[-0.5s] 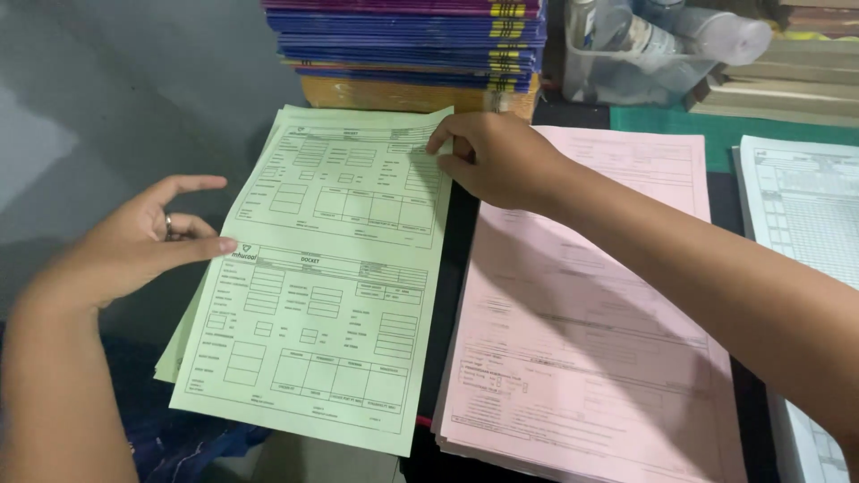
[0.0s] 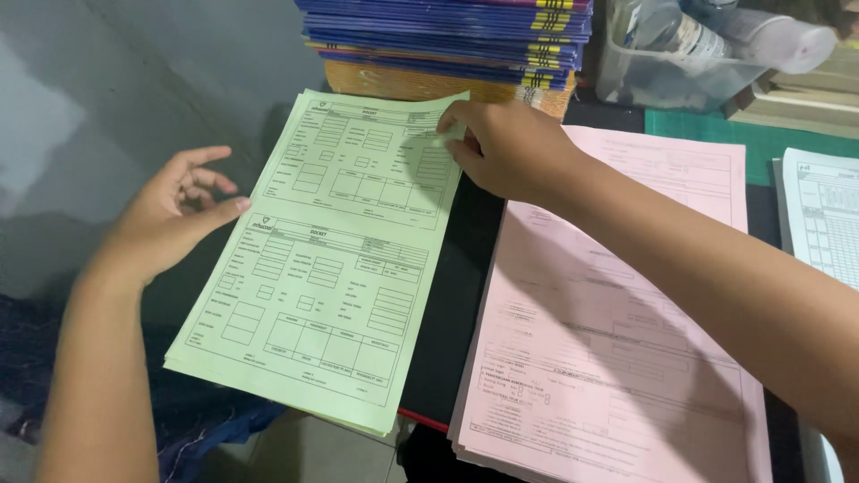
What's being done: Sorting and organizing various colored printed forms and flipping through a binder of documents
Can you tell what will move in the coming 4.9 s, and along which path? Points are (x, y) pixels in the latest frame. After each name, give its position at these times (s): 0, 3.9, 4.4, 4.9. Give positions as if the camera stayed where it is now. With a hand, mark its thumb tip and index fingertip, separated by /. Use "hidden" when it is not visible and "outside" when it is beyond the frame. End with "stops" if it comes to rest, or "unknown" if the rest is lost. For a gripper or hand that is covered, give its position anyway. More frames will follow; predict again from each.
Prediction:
green printed docket form: (322, 252) (703, 225) stops
left hand: (243, 202)/(233, 153) (720, 352)/(791, 336) (713, 357)/(777, 339) (711, 357)/(763, 348)

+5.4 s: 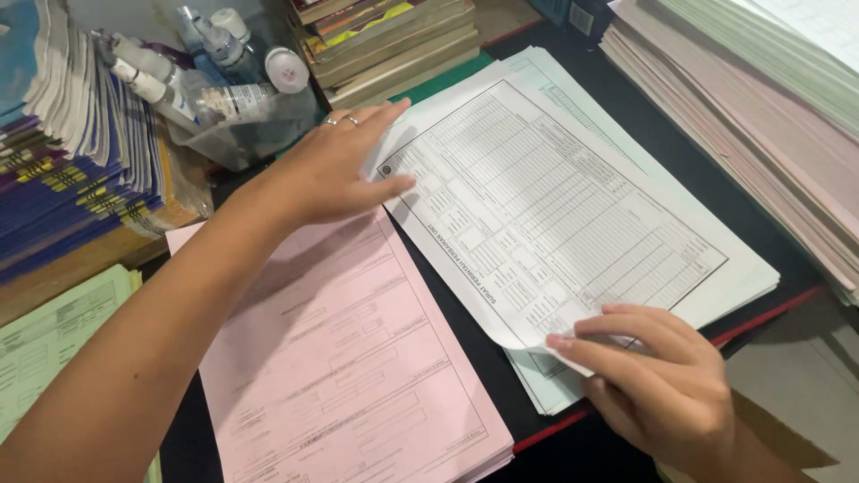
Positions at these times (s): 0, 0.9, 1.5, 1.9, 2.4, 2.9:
white printed table form: (550, 215) (589, 212) (580, 223) (566, 222) (566, 222) (556, 221)
left hand: (410, 182)/(406, 101) (410, 183)/(411, 89) (407, 186)/(399, 117) (407, 186)/(392, 117) (408, 184)/(394, 96) (406, 179)/(394, 117)
right hand: (587, 355)/(563, 339) (590, 352)/(576, 340) (654, 362)/(694, 218) (652, 360)/(674, 222) (662, 353)/(672, 218) (655, 357)/(660, 225)

